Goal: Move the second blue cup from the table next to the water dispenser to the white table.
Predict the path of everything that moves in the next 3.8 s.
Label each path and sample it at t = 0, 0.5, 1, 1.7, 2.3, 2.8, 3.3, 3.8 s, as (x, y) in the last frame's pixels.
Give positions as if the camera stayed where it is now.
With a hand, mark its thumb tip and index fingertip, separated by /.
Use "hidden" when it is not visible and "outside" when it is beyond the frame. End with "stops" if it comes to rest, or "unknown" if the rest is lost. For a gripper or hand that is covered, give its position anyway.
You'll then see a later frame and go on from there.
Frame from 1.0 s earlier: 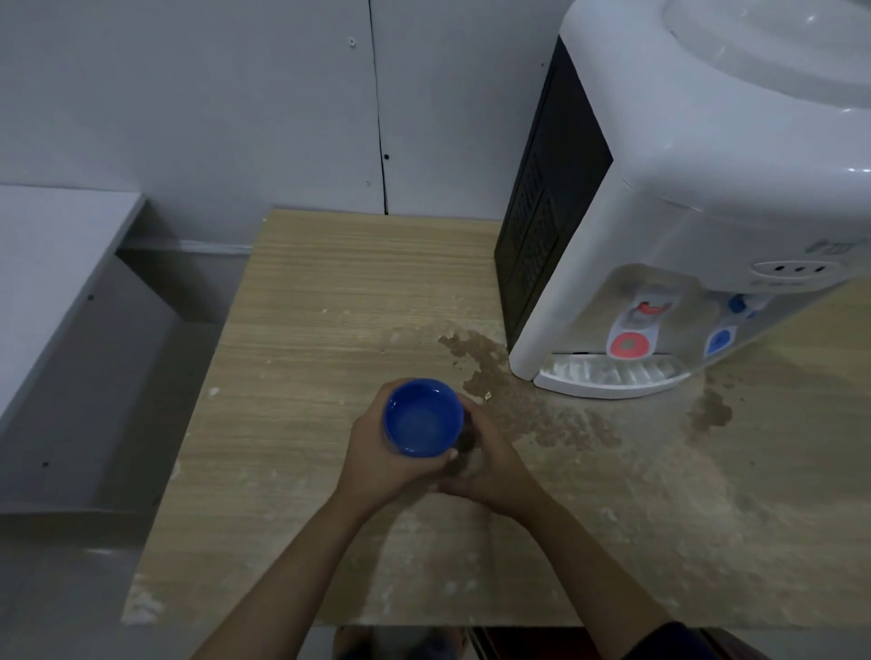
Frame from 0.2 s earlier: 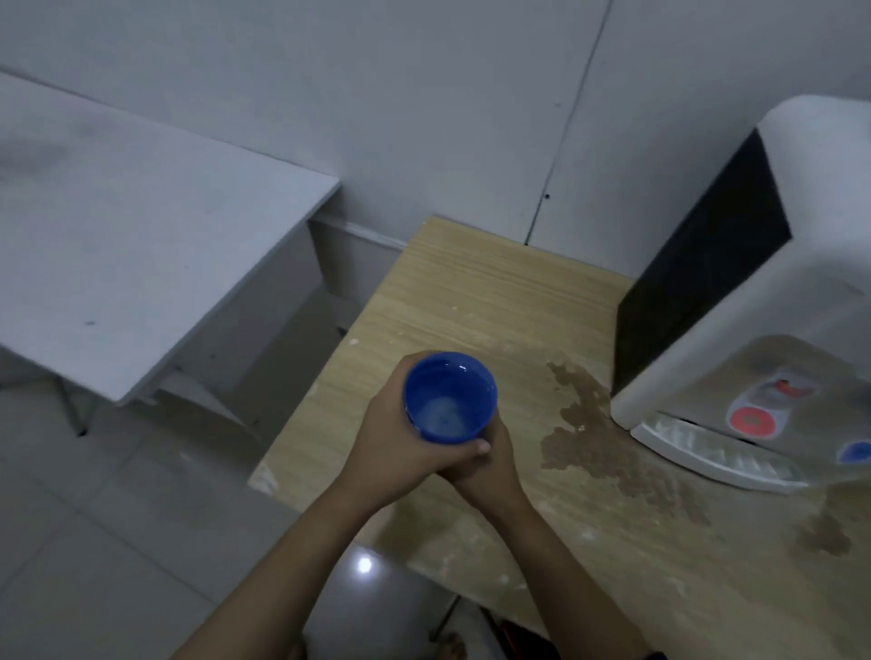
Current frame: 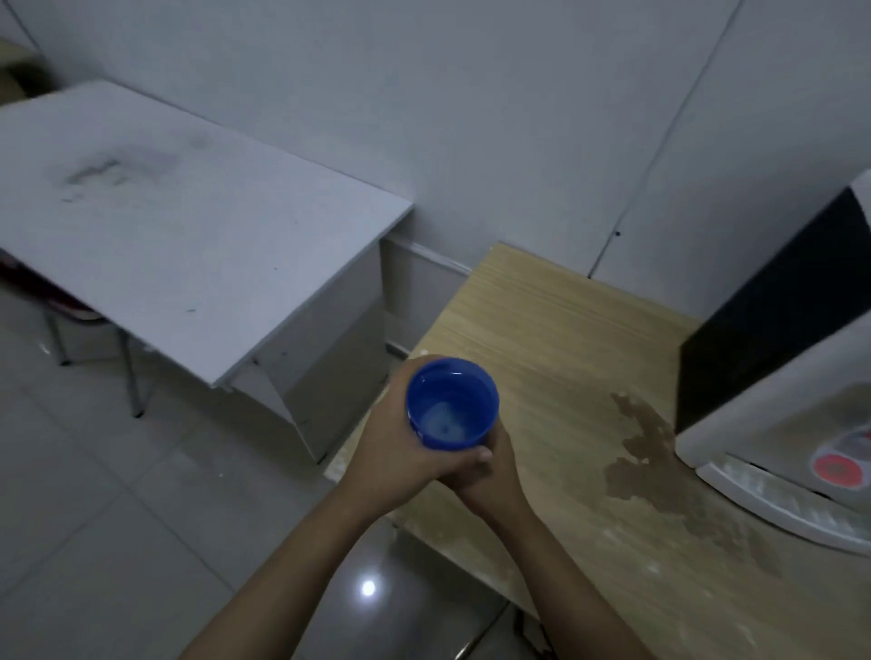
blue plastic cup: (452, 404) outside outside outside (131, 132) (211, 142) (257, 136) (263, 138)
left hand: (493, 456)/(454, 357) outside outside outside (117, 137)/(133, 103) (196, 142)/(216, 118) (245, 138)/(264, 117) (251, 142)/(268, 119)
right hand: (418, 441)/(449, 387) outside outside outside/(1, 154) (116, 145)/(153, 138) (200, 159)/(226, 150) (245, 154)/(269, 139) (249, 153)/(275, 143)

